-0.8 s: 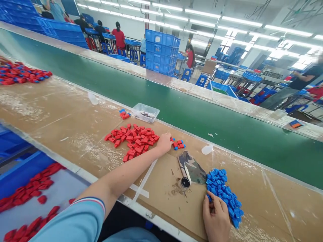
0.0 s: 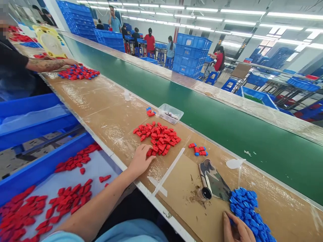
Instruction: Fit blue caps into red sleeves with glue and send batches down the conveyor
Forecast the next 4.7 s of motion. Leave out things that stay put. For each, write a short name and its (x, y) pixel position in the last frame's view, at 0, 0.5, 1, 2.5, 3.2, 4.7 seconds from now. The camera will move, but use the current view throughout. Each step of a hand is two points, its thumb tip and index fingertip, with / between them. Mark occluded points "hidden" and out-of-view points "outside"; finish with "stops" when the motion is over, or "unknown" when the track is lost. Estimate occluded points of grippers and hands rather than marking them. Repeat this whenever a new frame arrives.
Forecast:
red sleeve: hidden (157, 155) (174, 180) (187, 196) (188, 196) (188, 198)
blue cap: hidden (233, 222) (227, 218) (212, 196) (194, 200) (195, 203)
left hand: (153, 155)/(154, 150) (159, 156)/(159, 152) (176, 186)/(176, 180) (188, 201)/(193, 198) (188, 201)/(194, 199) (189, 204)/(191, 199)
right hand: (227, 216)/(227, 213) (228, 219)/(231, 218) (224, 221)/(227, 215) (212, 198)/(208, 192) (195, 203)/(193, 197) (197, 206)/(195, 201)

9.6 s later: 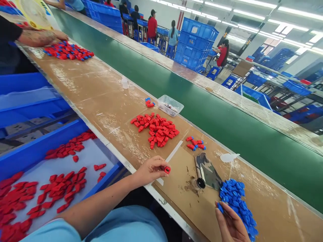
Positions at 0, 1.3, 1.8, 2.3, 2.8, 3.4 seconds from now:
red sleeve: (167, 169) (183, 185) (184, 186) stops
left hand: (168, 174)/(170, 169) (183, 190)/(187, 187) (183, 190)/(188, 189) stops

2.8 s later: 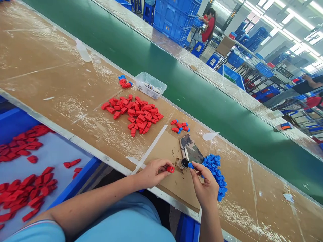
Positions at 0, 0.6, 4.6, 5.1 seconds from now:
red sleeve: hidden hidden (153, 141) (168, 162)
blue cap: hidden hidden (206, 176) (192, 167)
left hand: (169, 172)/(173, 171) (169, 173)/(173, 172) (148, 143)/(153, 141) (168, 167)/(173, 164)
right hand: (193, 169)/(191, 164) (192, 174)/(188, 168) (204, 178)/(207, 174) (193, 171)/(191, 166)

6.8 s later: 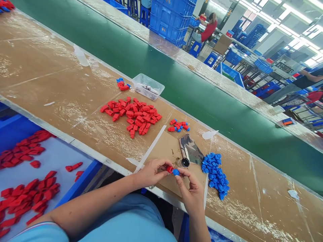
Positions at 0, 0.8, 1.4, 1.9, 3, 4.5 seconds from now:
red sleeve: (170, 169) (168, 174) (170, 176) hidden (171, 136) (171, 136)
blue cap: (176, 172) (173, 177) (174, 179) hidden (176, 136) (176, 136)
left hand: (169, 173)/(173, 169) (170, 177)/(171, 178) (170, 179)/(172, 179) (174, 199)/(180, 204) (155, 129)/(153, 126) (168, 169)/(173, 165)
right hand: (178, 176)/(178, 170) (174, 179)/(172, 177) (179, 181)/(176, 176) (172, 191)/(167, 171) (203, 175)/(204, 173) (194, 174)/(194, 166)

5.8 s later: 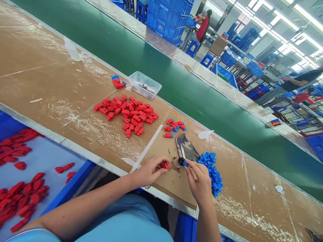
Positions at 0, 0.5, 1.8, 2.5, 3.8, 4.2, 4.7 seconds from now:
red sleeve: (166, 165) (166, 164) (167, 171) (167, 176) (167, 133) stops
blue cap: (185, 164) (186, 164) (171, 173) (172, 178) (172, 134) stops
left hand: (165, 169)/(170, 164) (164, 168)/(171, 164) (168, 173)/(171, 173) (169, 179)/(171, 181) (147, 134)/(149, 132) (136, 137)/(142, 138) (153, 159)/(159, 155)
right hand: (187, 167)/(184, 161) (187, 167)/(185, 161) (173, 176)/(171, 171) (173, 181)/(172, 172) (196, 167)/(197, 166) (198, 169)/(196, 168) (196, 173)/(195, 167)

